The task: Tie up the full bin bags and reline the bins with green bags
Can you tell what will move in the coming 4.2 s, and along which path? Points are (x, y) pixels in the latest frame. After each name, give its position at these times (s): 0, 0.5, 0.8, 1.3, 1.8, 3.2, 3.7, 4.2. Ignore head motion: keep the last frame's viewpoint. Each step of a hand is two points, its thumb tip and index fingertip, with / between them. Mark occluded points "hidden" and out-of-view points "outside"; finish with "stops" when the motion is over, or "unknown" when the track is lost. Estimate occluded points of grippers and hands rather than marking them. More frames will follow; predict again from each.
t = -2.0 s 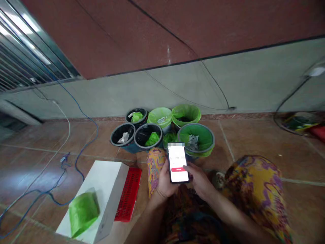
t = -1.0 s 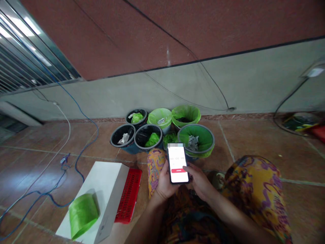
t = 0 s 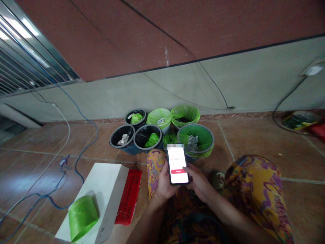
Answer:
smartphone: (177, 165) (177, 165) (161, 165) (113, 186) (109, 193) (105, 185) hidden hidden
left hand: (169, 161)/(181, 159) (169, 161)/(181, 160) (152, 163)/(168, 159) (111, 191)/(118, 179) (111, 197)/(116, 189) (128, 182)/(133, 176) (178, 132)/(178, 133) (182, 138)/(180, 134)
right hand: (182, 167)/(179, 165) (182, 167)/(178, 165) (180, 167)/(177, 161) (139, 194)/(139, 184) (125, 196)/(124, 191) (142, 170)/(137, 165) unknown

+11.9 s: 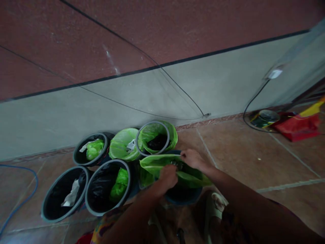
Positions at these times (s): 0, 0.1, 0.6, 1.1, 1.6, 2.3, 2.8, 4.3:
green drawstring bag with paper waste: (179, 171) (180, 171) (180, 170) (177, 180) (174, 184) (179, 179) (177, 178) (180, 183)
left hand: (175, 175)/(176, 173) (174, 176)/(177, 175) (173, 180)/(176, 178) (176, 172)/(177, 167) (175, 161)/(173, 157) (179, 171)/(182, 169) (167, 159)/(167, 163) (180, 169)/(181, 174)
right hand: (182, 157)/(181, 160) (182, 156)/(182, 159) (182, 152)/(182, 156) (177, 153)/(179, 158) (181, 151)/(182, 153) (175, 155)/(177, 161) (191, 144)/(190, 141) (179, 174)/(180, 175)

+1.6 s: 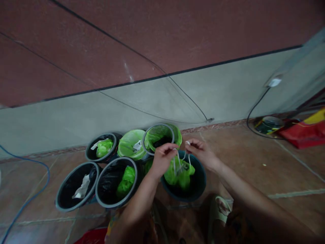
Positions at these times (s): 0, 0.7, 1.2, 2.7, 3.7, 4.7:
green drawstring bag with paper waste: (179, 172) (184, 171) (182, 171) (184, 177) (183, 176) (184, 179)
left hand: (180, 152)/(179, 150) (184, 165)/(186, 164) (172, 155)/(173, 159) (184, 165)/(185, 169) (185, 160)/(186, 168) (179, 162)/(184, 160)
right hand: (185, 144)/(187, 147) (181, 149)/(182, 155) (195, 140)/(194, 139) (183, 167)/(185, 169) (186, 152)/(183, 152) (184, 164)/(177, 164)

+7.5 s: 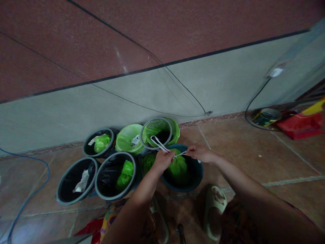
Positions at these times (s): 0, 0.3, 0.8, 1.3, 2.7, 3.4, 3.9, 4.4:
green drawstring bag with paper waste: (179, 167) (180, 168) (181, 170) (179, 169) (180, 169) (178, 163) (182, 160) (232, 136)
left hand: (174, 153)/(173, 160) (181, 154)/(179, 157) (182, 155)/(182, 159) (179, 159)/(179, 157) (174, 154)/(175, 157) (180, 171)/(179, 161) (186, 151)/(186, 152) (176, 140)/(175, 134)
right hand: (182, 155)/(189, 158) (181, 158)/(187, 161) (180, 155)/(178, 158) (181, 160)/(184, 164) (184, 153)/(185, 157) (181, 159)/(181, 164) (183, 166)/(179, 164) (229, 118)/(217, 116)

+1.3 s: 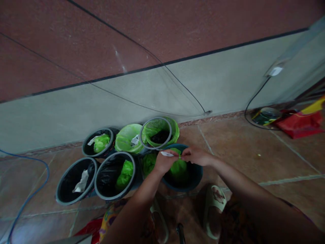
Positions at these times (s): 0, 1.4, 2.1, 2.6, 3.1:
green drawstring bag with paper waste: (179, 169) (180, 169) (178, 163) (181, 160) (231, 136)
left hand: (179, 159)/(178, 157) (173, 154)/(174, 156) (179, 170)/(178, 161) (185, 150)/(185, 151) (175, 140)/(174, 133)
right hand: (181, 160)/(183, 163) (184, 153)/(184, 157) (180, 159)/(181, 163) (182, 166)/(178, 164) (228, 117)/(216, 115)

